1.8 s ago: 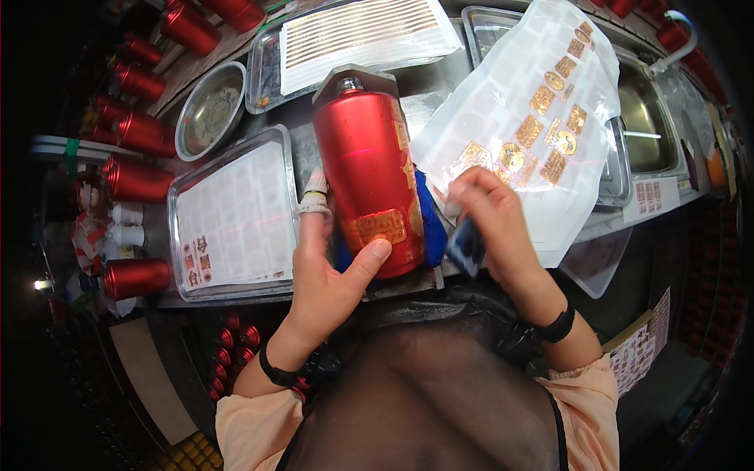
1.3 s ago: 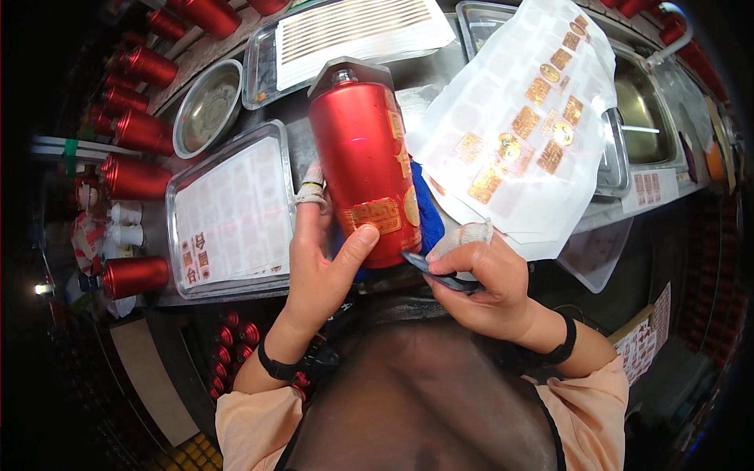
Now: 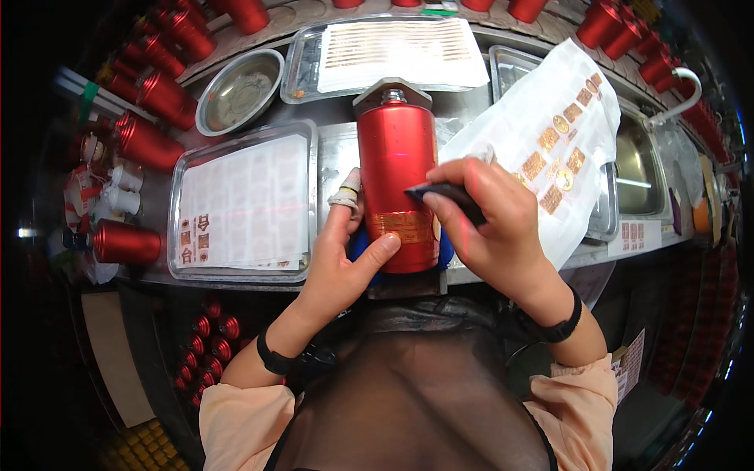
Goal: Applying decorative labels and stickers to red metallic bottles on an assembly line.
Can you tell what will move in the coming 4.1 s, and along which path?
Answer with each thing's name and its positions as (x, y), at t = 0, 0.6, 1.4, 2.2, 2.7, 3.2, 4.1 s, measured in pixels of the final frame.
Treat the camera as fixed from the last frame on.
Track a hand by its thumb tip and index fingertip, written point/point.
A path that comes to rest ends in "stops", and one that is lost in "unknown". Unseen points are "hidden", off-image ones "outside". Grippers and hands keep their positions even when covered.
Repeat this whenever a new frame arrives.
dark blue scraper: (451, 198) (435, 249) (408, 221) (466, 272) (475, 236) (467, 229) (465, 233)
left hand: (396, 235)/(358, 172) (409, 272)/(374, 187) (410, 263)/(372, 187) (409, 209)/(379, 157) (404, 225)/(372, 160) (419, 278)/(410, 210) (393, 262)/(389, 203)
right hand: (437, 199)/(441, 179) (445, 261)/(429, 238) (423, 250)/(403, 231) (448, 212)/(460, 223) (468, 196)/(477, 192) (461, 219)/(479, 200) (459, 229)/(478, 211)

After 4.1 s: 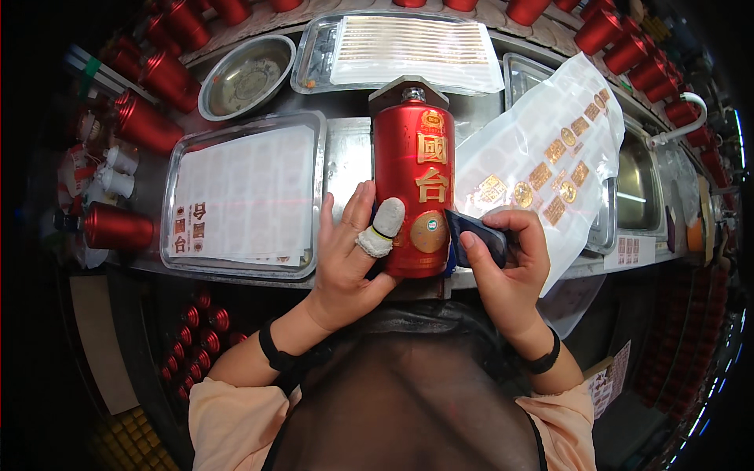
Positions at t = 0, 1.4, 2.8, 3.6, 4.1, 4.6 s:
dark blue scraper: (474, 239) (483, 232) (458, 278) (473, 277) stops
left hand: (396, 263)/(399, 204) (429, 268)/(407, 178) (411, 216)/(383, 157) (415, 225)/(381, 159) (418, 224)/(383, 161) (419, 227)/(391, 170)
right hand: (468, 235)/(488, 218) (481, 223)/(493, 205) (431, 224)/(450, 218) (447, 228)/(452, 216) (446, 225)/(453, 218) (442, 225)/(452, 215)

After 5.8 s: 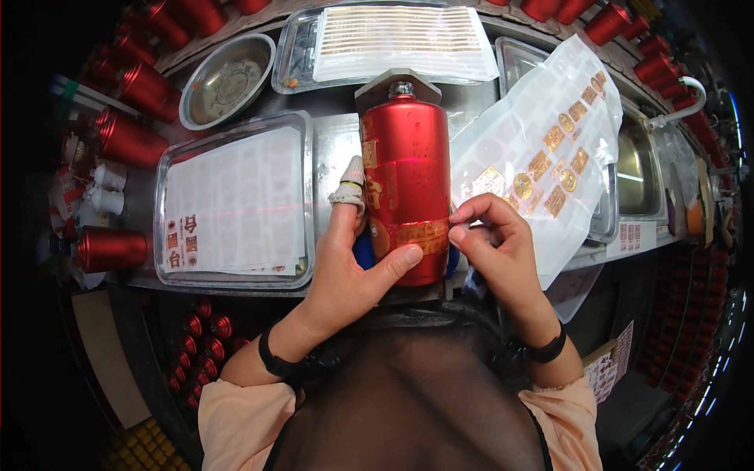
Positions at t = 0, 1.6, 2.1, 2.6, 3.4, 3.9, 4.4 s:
dark blue scraper: (472, 283) (476, 281) (483, 290) (468, 308) (477, 288) stops
left hand: (421, 250)/(372, 165) (422, 252)/(368, 163) (390, 238)/(363, 163) unknown
right hand: (455, 233)/(452, 218) (457, 227)/(461, 221) (461, 229)/(467, 225) (452, 245)/(460, 227) (456, 233)/(469, 211) stops

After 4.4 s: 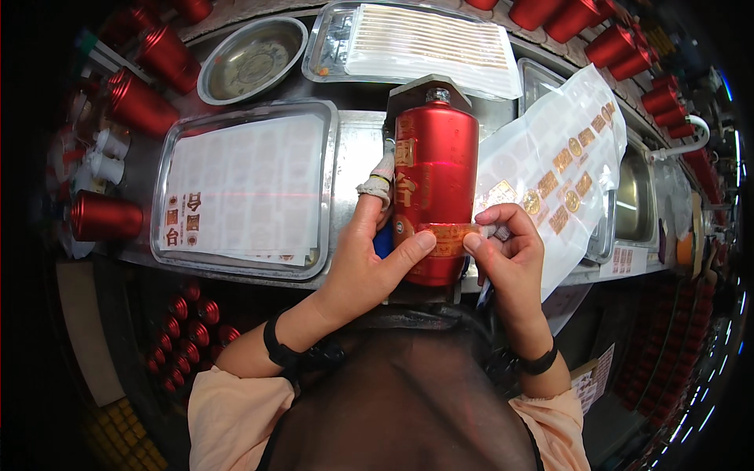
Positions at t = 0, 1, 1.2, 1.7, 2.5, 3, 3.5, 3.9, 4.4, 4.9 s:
gold rectangular label: (448, 239) (444, 240) (446, 239) (438, 239) (437, 240) (437, 241) (435, 242) (432, 241) (429, 241) (425, 241)
right hand: (470, 237)/(481, 218) (470, 241)/(477, 220) (469, 238)/(476, 217) (463, 225)/(470, 212) (462, 233)/(468, 213) (455, 239)/(468, 213) (460, 223)/(464, 214) (455, 238)/(462, 219) (457, 231)/(463, 214) (453, 238)/(461, 218)

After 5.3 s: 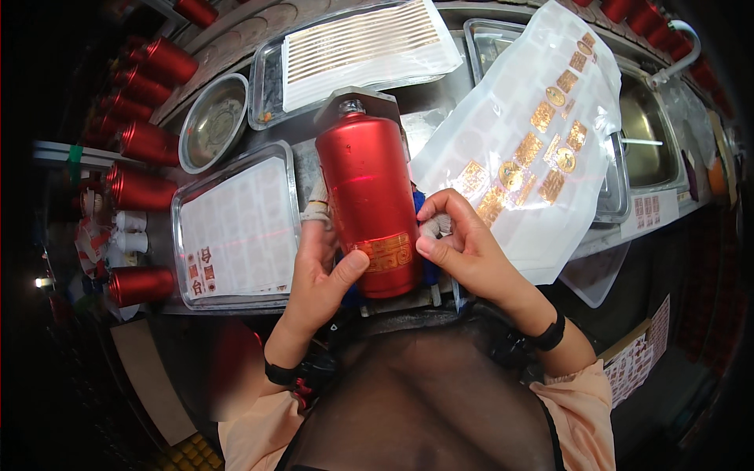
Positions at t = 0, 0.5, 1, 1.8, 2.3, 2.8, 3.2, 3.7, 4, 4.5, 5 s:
dark blue scraper: (458, 294) (451, 294) (450, 292) (450, 287) (450, 289) (418, 253) (459, 249) (447, 256) (447, 239) (421, 267) (425, 261)
gold rectangular label: (385, 252) (387, 251) (388, 250) (394, 247) (394, 247) (381, 250) (394, 250) (389, 250) (392, 250) (396, 247) (402, 248)
left hand: (365, 251)/(337, 185) (375, 255)/(336, 184) (368, 248)/(347, 189) (379, 247)/(350, 190) (382, 239)/(343, 175) (361, 244)/(338, 185) (364, 246)/(345, 187) (365, 250)/(342, 186) (371, 267)/(336, 186) (384, 260)/(330, 184) (388, 265)/(339, 191)
right hand: (412, 243)/(425, 212) (406, 246)/(425, 217) (402, 240)/(425, 213) (403, 238)/(430, 214) (405, 238)/(428, 215) (413, 239)/(425, 202) (453, 229)/(468, 215) (441, 236)/(456, 219) (435, 239)/(455, 220) (422, 274)/(416, 272) (409, 260)/(413, 242)

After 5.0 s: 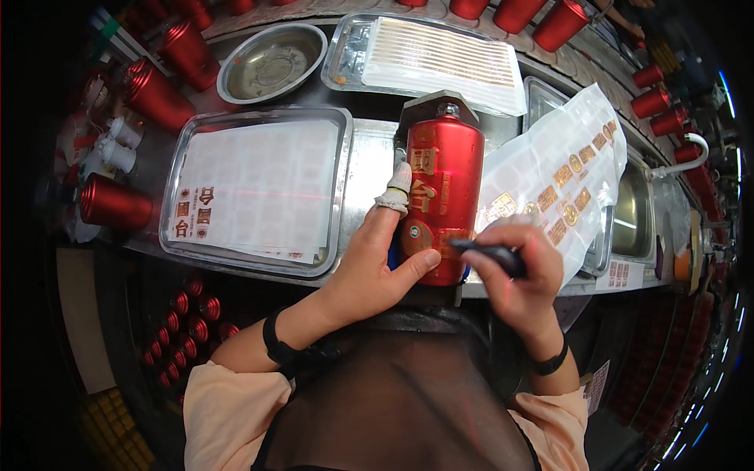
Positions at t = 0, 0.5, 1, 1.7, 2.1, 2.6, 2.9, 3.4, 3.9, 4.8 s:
dark blue scraper: (487, 256) (503, 246) (491, 250) (486, 256) (476, 250) (471, 248) (477, 260) (484, 251) (472, 267) (505, 252)
gold rectangular label: (451, 243) (455, 242) (448, 238) (449, 235) (440, 232) (435, 236) (437, 239) (431, 238) (453, 234) hidden
left hand: (434, 255)/(404, 174) (433, 282)/(441, 226) (410, 283)/(428, 259) (411, 286)/(430, 263) (394, 285)/(410, 251) (442, 265)/(423, 176) (443, 277)/(408, 168) (427, 265)/(401, 173) (413, 268)/(430, 223) (439, 268)/(460, 217)
right hand: (469, 252)/(484, 236) (498, 229)/(512, 219) (479, 248)/(494, 228) (479, 248)/(492, 235) (469, 236)/(483, 218) (466, 232)/(479, 217) (475, 242)/(485, 236) (482, 237)/(492, 229) (468, 271)/(473, 261) (477, 252)/(497, 237)

